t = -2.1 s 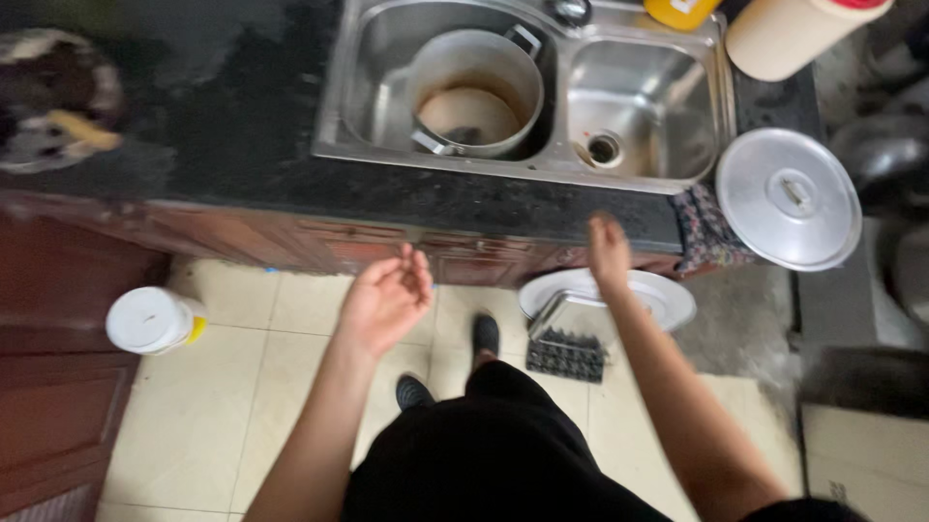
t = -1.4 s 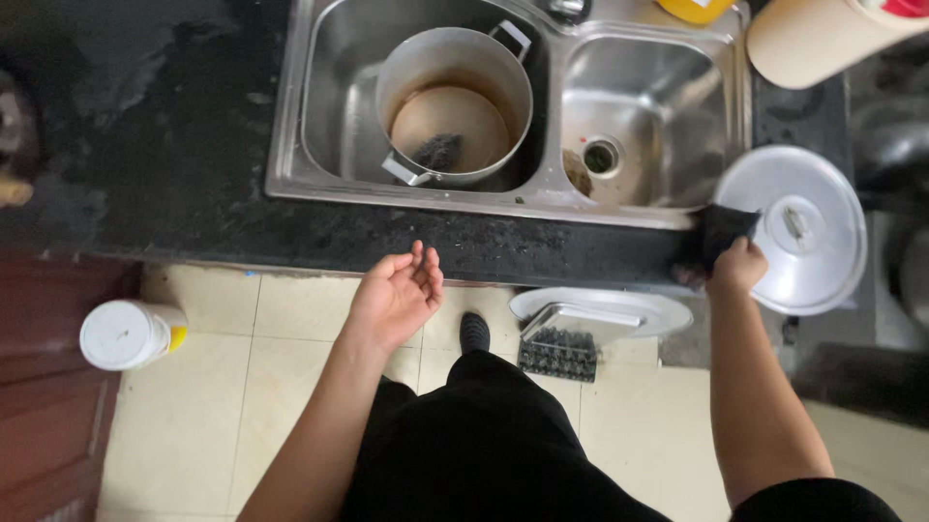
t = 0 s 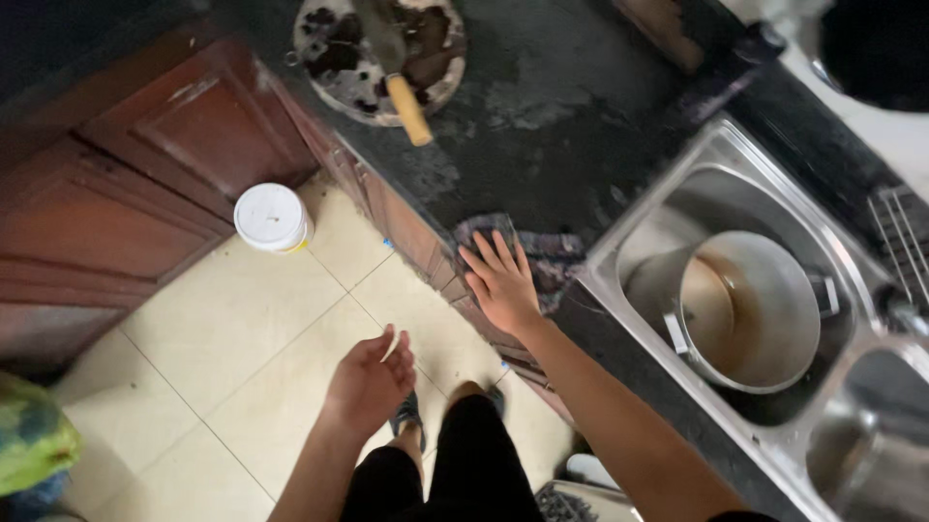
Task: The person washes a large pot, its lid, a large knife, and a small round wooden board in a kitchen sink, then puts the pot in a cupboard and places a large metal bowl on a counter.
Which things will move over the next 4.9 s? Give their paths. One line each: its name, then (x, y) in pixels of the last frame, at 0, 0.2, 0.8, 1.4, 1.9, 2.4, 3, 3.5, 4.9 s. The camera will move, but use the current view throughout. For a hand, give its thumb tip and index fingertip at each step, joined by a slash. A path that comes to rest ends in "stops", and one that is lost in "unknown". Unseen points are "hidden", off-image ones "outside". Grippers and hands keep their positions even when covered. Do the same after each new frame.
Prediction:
large aluminium pot: (737, 312) (737, 312) (737, 312) (737, 312) (737, 312) (737, 312) (756, 310) (837, 337) outside
dark patterned cloth: (520, 258) (476, 188) (571, 165) (569, 118) stops
steel wool scrubber: (652, 311) (652, 311) (652, 311) (652, 311) (652, 311) (652, 311) (652, 311) (707, 294) hidden
left hand: (381, 340)/(391, 332) (400, 291)/(410, 286) (385, 251)/(395, 248) (388, 295)/(401, 287) (491, 370)/(503, 376) (665, 325)/(642, 314) (704, 315)/(696, 308) (743, 310)/(742, 300) (840, 397)/(895, 354)
right hand: (468, 276)/(463, 251) (432, 195)/(429, 170) (525, 161)/(540, 135) (513, 80)/(527, 63) (639, 395)/(647, 374) (748, 429)/(743, 416) (820, 432)/(810, 419) (821, 420)/(813, 406) (676, 363)/(667, 348)

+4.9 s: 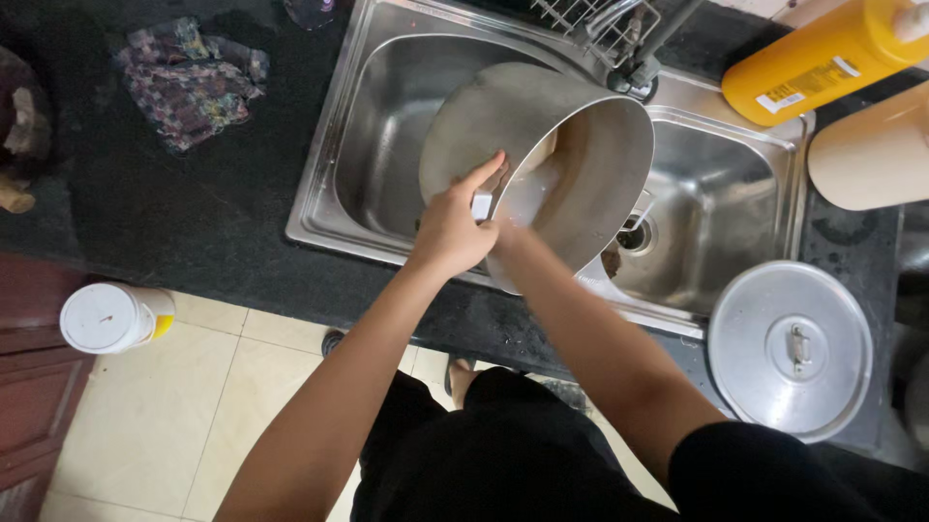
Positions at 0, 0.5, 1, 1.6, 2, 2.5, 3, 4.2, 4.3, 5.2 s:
large aluminium pot: (540, 174) (551, 186) (559, 207) (554, 203) (578, 188) (607, 191) (620, 175) (613, 154) (610, 154) (609, 146)
steel wool scrubber: hidden hidden (519, 286) (456, 259) (479, 199) (463, 213) (438, 234) (400, 233) (397, 233) hidden
left hand: (489, 221)/(503, 146) (491, 205)/(493, 132) (471, 155)/(512, 99) (502, 126)/(518, 90) (504, 135)/(508, 99) (603, 113)/(620, 87) (627, 106)/(631, 76) (608, 76)/(614, 55) (604, 80)/(609, 57) (582, 86)/(596, 57)
right hand: (455, 250)/(448, 239) (537, 242)/(544, 229) (522, 333)/(519, 272) (459, 276)/(464, 244) (478, 212)/(489, 198) (541, 146)/(516, 131) (457, 256)/(451, 245) (426, 233)/(426, 233) (413, 192)/(405, 196) (407, 148)/(423, 112)

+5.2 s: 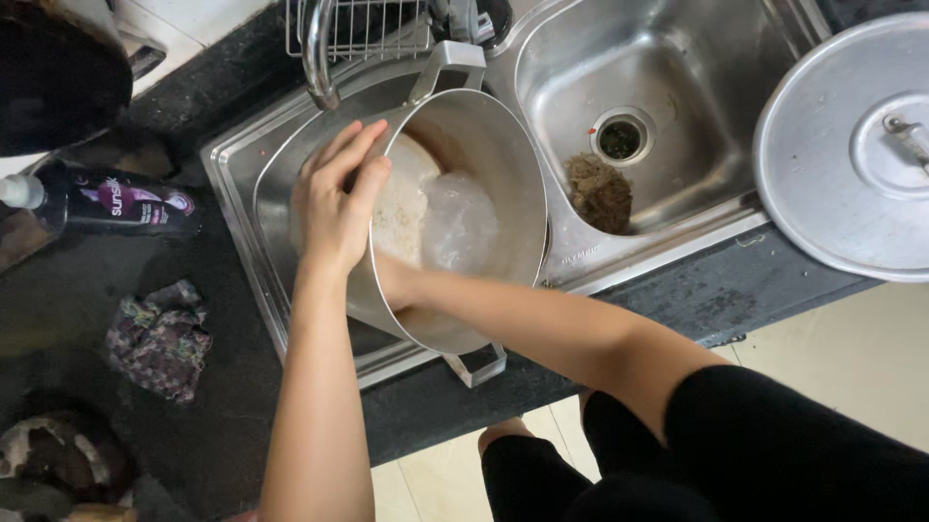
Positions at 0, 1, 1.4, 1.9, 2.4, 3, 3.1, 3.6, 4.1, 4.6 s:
large aluminium pot: (433, 218) (425, 229) (427, 229) (434, 235) (431, 233) (427, 245) (431, 238) stops
steel wool scrubber: hidden (456, 164) (456, 148) (455, 130) (465, 130) (477, 130) (481, 123) hidden hidden hidden
left hand: (384, 162)/(377, 122) (385, 173)/(377, 133) (385, 177)/(377, 136) (385, 184)/(376, 145) (393, 187)/(383, 146) (391, 195)/(380, 154) (395, 196)/(383, 154) (391, 197)/(379, 155) (388, 202)/(376, 161) (382, 201)/(374, 160)
right hand: (338, 288)/(328, 245) (461, 203)/(459, 187) (423, 303)/(421, 293) (445, 121)/(429, 121) (357, 228)/(332, 218) (441, 173)/(427, 163) (466, 187)/(430, 149) (453, 280)/(460, 262) (361, 143)/(349, 152) (389, 121)/(373, 129)

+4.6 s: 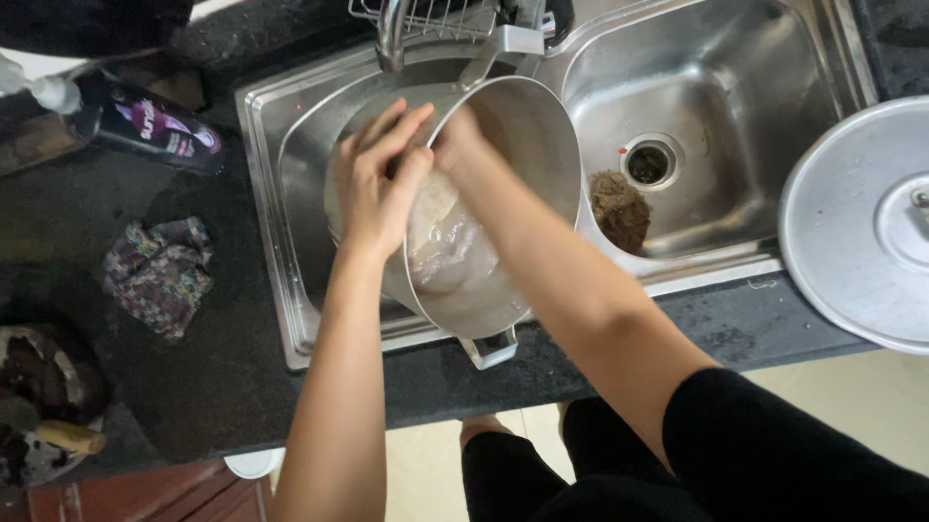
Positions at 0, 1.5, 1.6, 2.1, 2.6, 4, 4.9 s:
large aluminium pot: (464, 203) (439, 224) (440, 229) (438, 264) (396, 248) (280, 225) (399, 231)
steel wool scrubber: hidden (468, 322) (460, 317) (551, 215) hidden outside outside
left hand: (423, 154)/(424, 112) (428, 164)/(424, 117) (424, 166)/(419, 119) (405, 201)/(400, 117) (367, 246)/(327, 195) (443, 337)/(387, 308) (380, 191)/(370, 190)
right hand: (433, 91)/(416, 95) (429, 295)/(422, 284) (432, 302)/(421, 291) (564, 247)/(547, 222) (442, 51)/(416, 13) (423, 126)/(395, 137) (555, 23)/(554, 29)

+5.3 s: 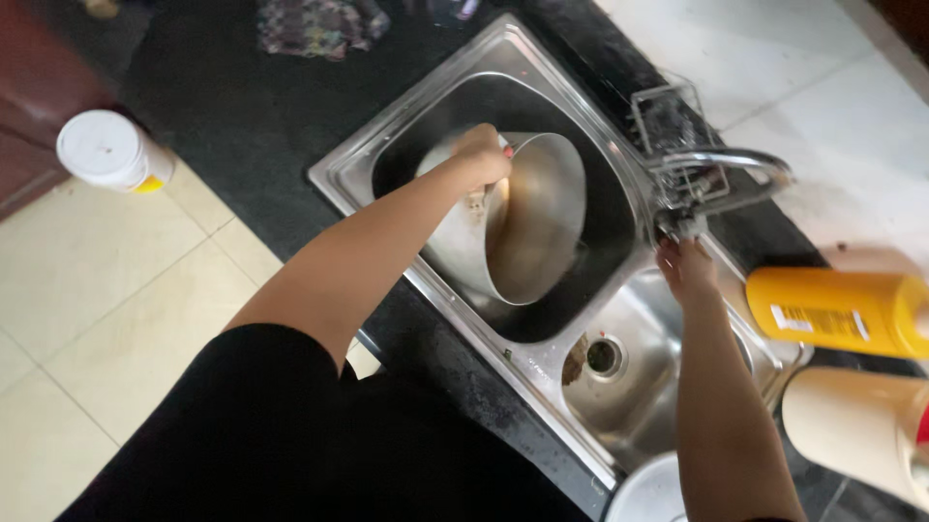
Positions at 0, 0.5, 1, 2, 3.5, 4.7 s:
large aluminium pot: (508, 218) (514, 220) (513, 221) (513, 221) (508, 212) (481, 200)
left hand: (501, 159)/(493, 157) (450, 200)/(427, 180) (534, 193)/(542, 190) (441, 200)/(429, 174) (486, 193)/(486, 188) (518, 343)/(534, 319)
right hand: (684, 228)/(673, 226) (565, 172)/(551, 166) (549, 188)/(543, 195) (523, 225)/(513, 197) (676, 209)/(642, 220) (559, 301)/(552, 270)

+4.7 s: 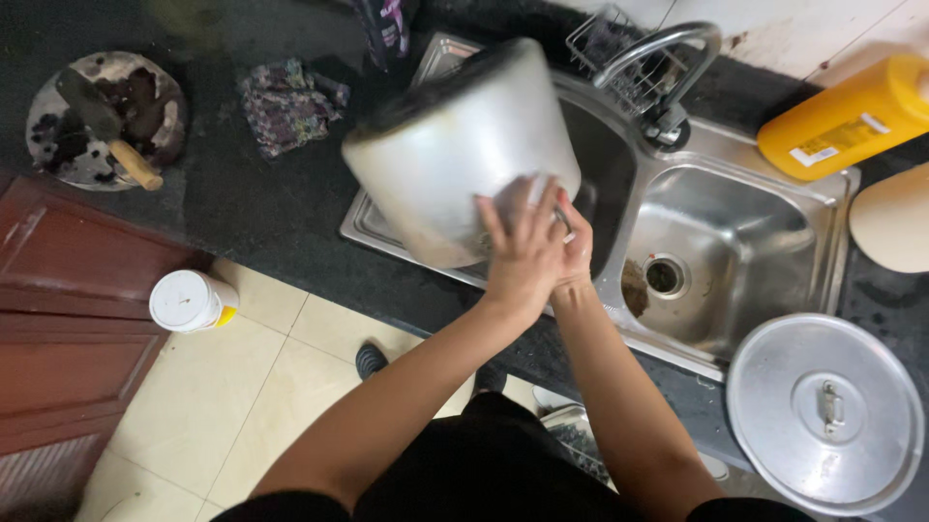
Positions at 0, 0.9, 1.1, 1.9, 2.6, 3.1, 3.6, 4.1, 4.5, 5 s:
large aluminium pot: (462, 152) (515, 264) (535, 263) (523, 285) (522, 352) (522, 407) outside outside outside outside
round aluminium pot lid: (826, 415) (826, 415) (826, 415) (829, 315) (532, 344) (532, 397) outside outside outside outside
red-brown wooden cupboard door: hidden hidden hidden hidden hidden hidden hidden (504, 393) (431, 430) (438, 489)
left hand: (547, 246)/(550, 220) (414, 307)/(397, 267) (434, 321)/(426, 277) (423, 349)/(429, 302) (422, 385)/(429, 330) (403, 383)/(430, 345) (487, 483)/(514, 457) (432, 378)/(445, 361) (367, 422)/(378, 403) outside
right hand: (568, 203)/(549, 182) (706, 324)/(705, 318) (770, 364)/(771, 360) (847, 321)/(850, 310) (529, 345)/(532, 324) (667, 434)/(655, 413) outside outside outside outside

